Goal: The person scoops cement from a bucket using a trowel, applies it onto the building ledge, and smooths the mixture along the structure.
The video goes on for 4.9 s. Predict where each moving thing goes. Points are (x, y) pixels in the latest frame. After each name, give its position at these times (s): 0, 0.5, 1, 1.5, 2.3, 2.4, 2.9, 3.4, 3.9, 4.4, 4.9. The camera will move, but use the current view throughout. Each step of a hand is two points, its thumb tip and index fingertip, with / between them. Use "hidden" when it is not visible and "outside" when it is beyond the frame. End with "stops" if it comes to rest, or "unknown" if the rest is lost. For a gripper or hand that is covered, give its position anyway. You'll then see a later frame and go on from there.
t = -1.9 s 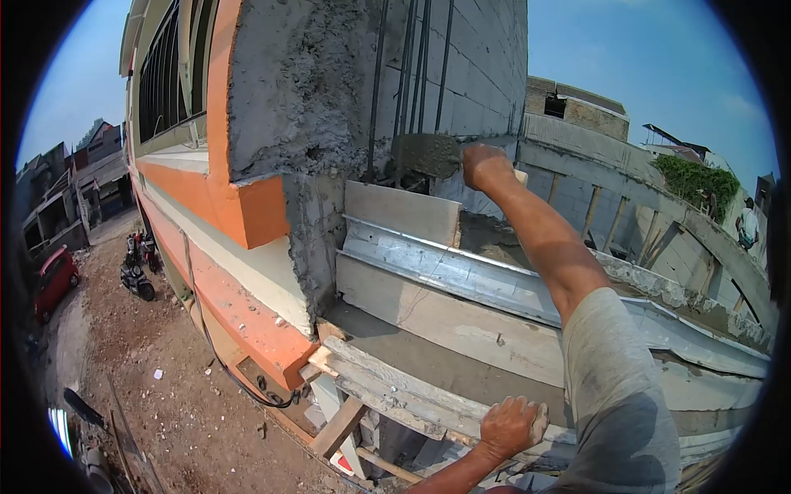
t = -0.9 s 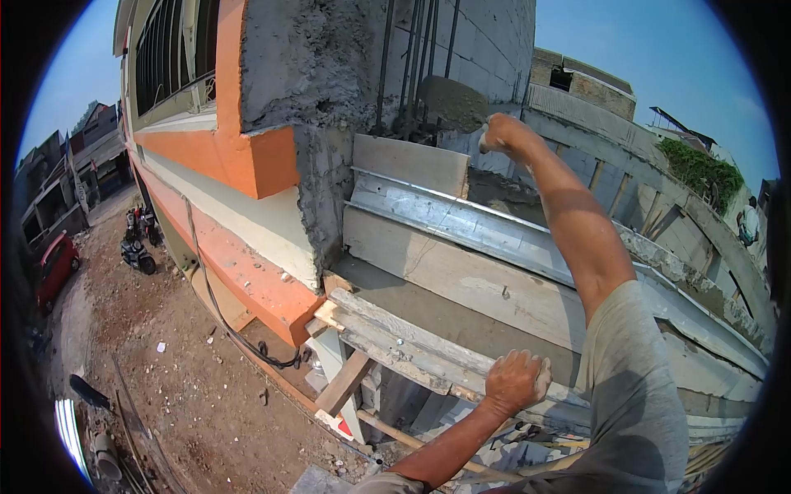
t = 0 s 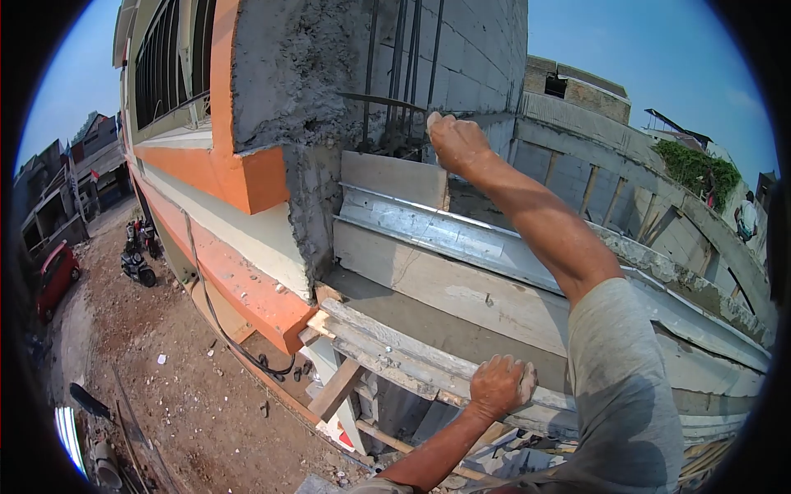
wooden-handled cement trowel: (398, 104) (417, 111) (633, 278) outside outside outside outside outside outside outside outside
grey cement bucket with wire handle: hidden hidden hidden outside outside outside outside outside outside outside (377, 393)
left hand: (529, 370)/(521, 370) (529, 370)/(520, 371) (532, 363)/(518, 364) (529, 374)/(514, 361) outside outside outside outside outside outside (314, 411)/(352, 380)
right hand: (444, 139)/(442, 129) (457, 146)/(454, 135) (606, 357)/(617, 340) outside outside outside outside outside outside outside outside

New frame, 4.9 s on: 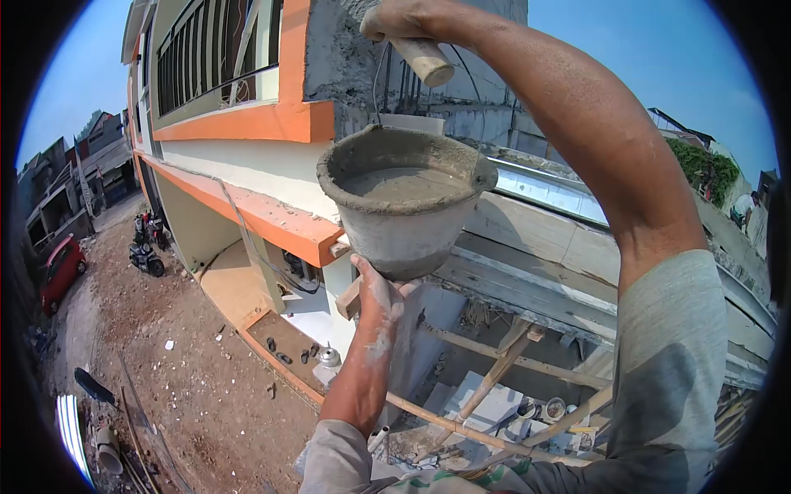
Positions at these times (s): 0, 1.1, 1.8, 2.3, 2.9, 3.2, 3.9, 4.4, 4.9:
wooden-handled cement trowel: (368, 15) (420, 71) (414, 43) (459, 129) (488, 136) (469, 144) (457, 190) (466, 190) (458, 149)
grey cement bucket with wire handle: (404, 198) (428, 181) (426, 176) (426, 176) (424, 179) (432, 173) (435, 169) (444, 166) (433, 168)
left hand: (352, 254)/(378, 249) (395, 158)/(380, 163) (388, 140)/(381, 142) (376, 134)/(359, 141) (394, 164)/(378, 155) (415, 167)/(390, 154) (424, 169)/(388, 153) (438, 169)/(400, 147) (416, 156)/(387, 143)
right hand: (396, 6)/(399, 18) (415, 50)/(414, 56) (433, 73)/(434, 72) (511, 156)/(507, 143) (535, 146)/(529, 138) (509, 136)/(505, 132) (485, 194)/(481, 190) (504, 189)/(504, 186) (507, 153)/(504, 151)

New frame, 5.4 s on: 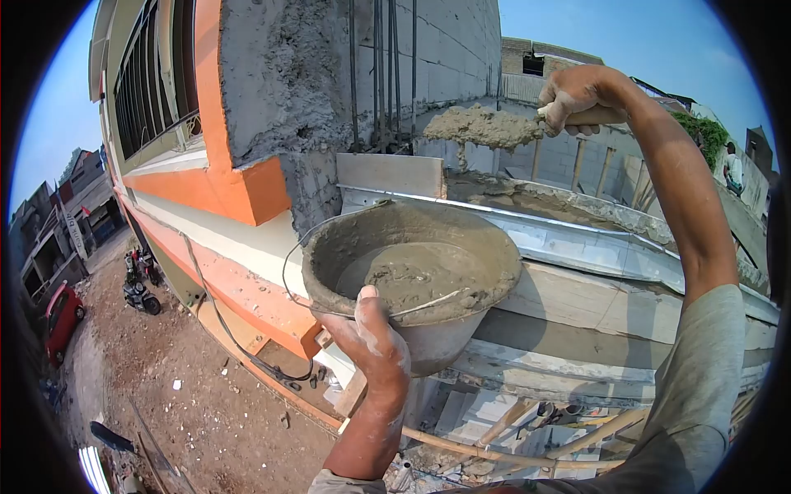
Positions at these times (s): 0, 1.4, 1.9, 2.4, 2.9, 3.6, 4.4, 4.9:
wooden-handled cement trowel: (501, 126) (440, 268) (464, 283) (462, 244) (502, 169) (408, 97) (413, 122) (423, 125)
grey cement bucket with wire handle: (410, 278) (415, 289) (435, 285) (444, 273) (411, 274) (388, 268) (385, 274) (393, 282)
left hand: (368, 293)/(321, 269) (401, 327)/(333, 288) (453, 335)/(364, 284) (433, 294)/(362, 250) (354, 296)/(323, 272) (344, 297)/(312, 270) (342, 305)/(306, 276) (342, 306)/(310, 280)
right hand: (560, 132)/(560, 126) (475, 258)/(474, 247) (505, 282)/(507, 269) (536, 249)/(536, 245) (568, 179)/(570, 172) (433, 98)/(436, 97) (457, 123)/(457, 124) (468, 123)/(468, 120)

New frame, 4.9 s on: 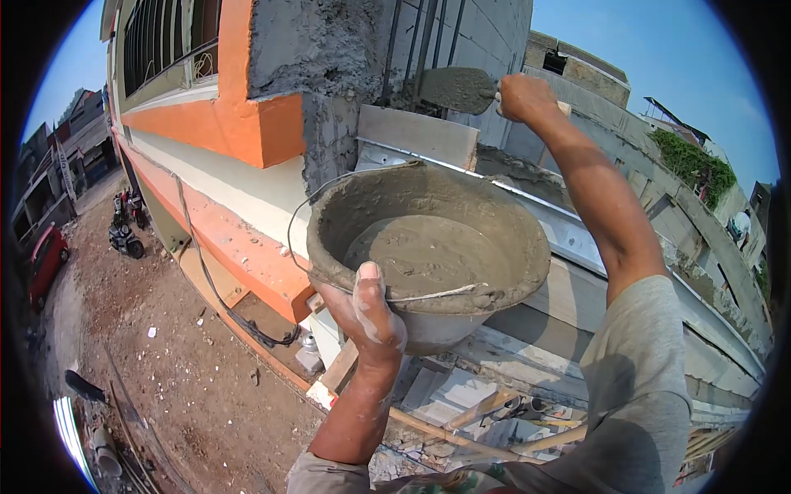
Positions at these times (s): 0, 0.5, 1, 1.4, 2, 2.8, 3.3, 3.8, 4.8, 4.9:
wooden-handled cement trowel: (465, 91) (500, 204) (500, 274) (523, 267) (529, 158) (476, 67) (480, 220) (513, 274) (518, 132) (520, 99)
grey cement bucket with wire handle: (428, 253) (458, 253) (458, 263) (499, 249) (446, 244) (425, 242) (472, 257) (512, 260) (434, 240) (428, 234)
left hand: (367, 275)/(326, 237) (418, 269)/(362, 218) (467, 321)/(366, 261) (518, 290)/(421, 224) (410, 267)/(344, 231) (399, 273)/(332, 233) (463, 302)/(376, 246) (542, 314)/(453, 247) (398, 270)/(338, 230) (395, 273)/(342, 227)
right hand: (513, 101)/(512, 97) (550, 190)/(551, 186) (534, 284)/(537, 272) (569, 273)/(572, 263) (599, 177)/(604, 173) (524, 68)/(521, 64) (521, 215)/(525, 210) (538, 291)/(541, 280) (586, 145)/(592, 146) (581, 109)/(587, 108)

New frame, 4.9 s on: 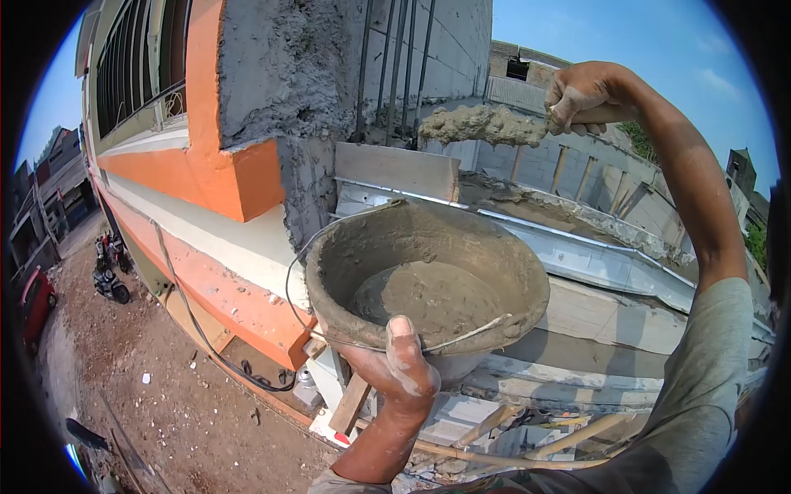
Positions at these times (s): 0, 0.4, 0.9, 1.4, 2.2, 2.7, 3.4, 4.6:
wooden-handled cement trowel: (501, 126) (402, 112) (415, 117) (400, 118) (409, 126) (449, 181) (497, 305) (480, 225)
grey cement bucket with wire handle: (428, 287) (397, 279) (405, 285) (404, 287) (418, 294) (438, 306) (486, 309) (432, 307)
left hand: (400, 332)/(337, 287) (392, 330)/(327, 289) (389, 340)/(323, 298) (390, 344)/(323, 297) (392, 332)/(321, 296) (402, 328)/(334, 286) (522, 354)/(435, 307) (402, 349)/(329, 307)
right hand: (563, 129)/(569, 128) (423, 97)/(425, 93) (443, 114)/(445, 114) (435, 122)/(439, 121) (449, 128)/(450, 126) (518, 155)/(514, 142) (520, 314)/(517, 300) (550, 226)/(557, 223)

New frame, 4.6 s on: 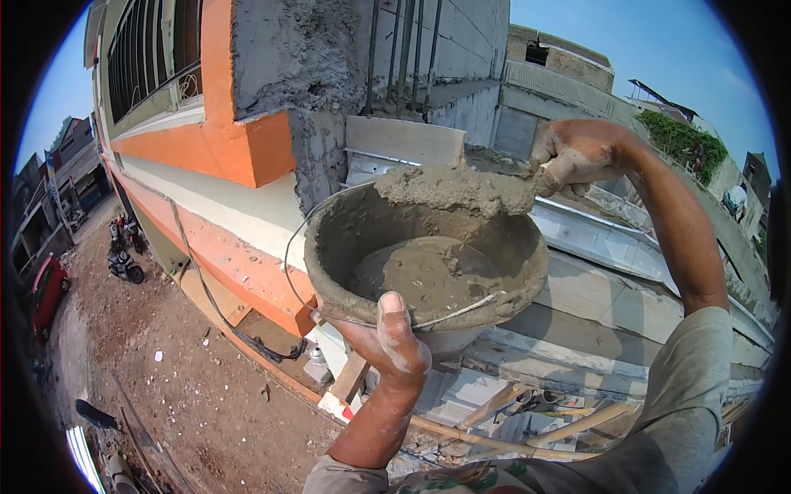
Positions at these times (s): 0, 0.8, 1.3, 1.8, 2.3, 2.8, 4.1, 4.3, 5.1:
wooden-handled cement trowel: (480, 190) (429, 59) (432, 86) (422, 99) (428, 87) (429, 105) (456, 173) (476, 205) (526, 281)
grey cement bucket with wire handle: (425, 262) (411, 248) (423, 250) (412, 256) (406, 257) (408, 257) (439, 263) (458, 254) (509, 263)
left hand: (394, 300)/(328, 260) (387, 303)/(324, 265) (387, 298)/(320, 262) (383, 310)/(317, 272) (388, 304)/(318, 267) (389, 297)/(317, 265) (398, 278)/(340, 243) (435, 287)/(363, 242) (556, 313)/(457, 253)
right hand: (548, 192)/(556, 191) (455, 67)/(455, 66) (464, 93)/(465, 93) (459, 97)/(463, 92) (465, 95)/(467, 92) (457, 101)/(458, 96) (530, 154)/(523, 149) (515, 187)/(514, 181) (550, 294)/(553, 282)

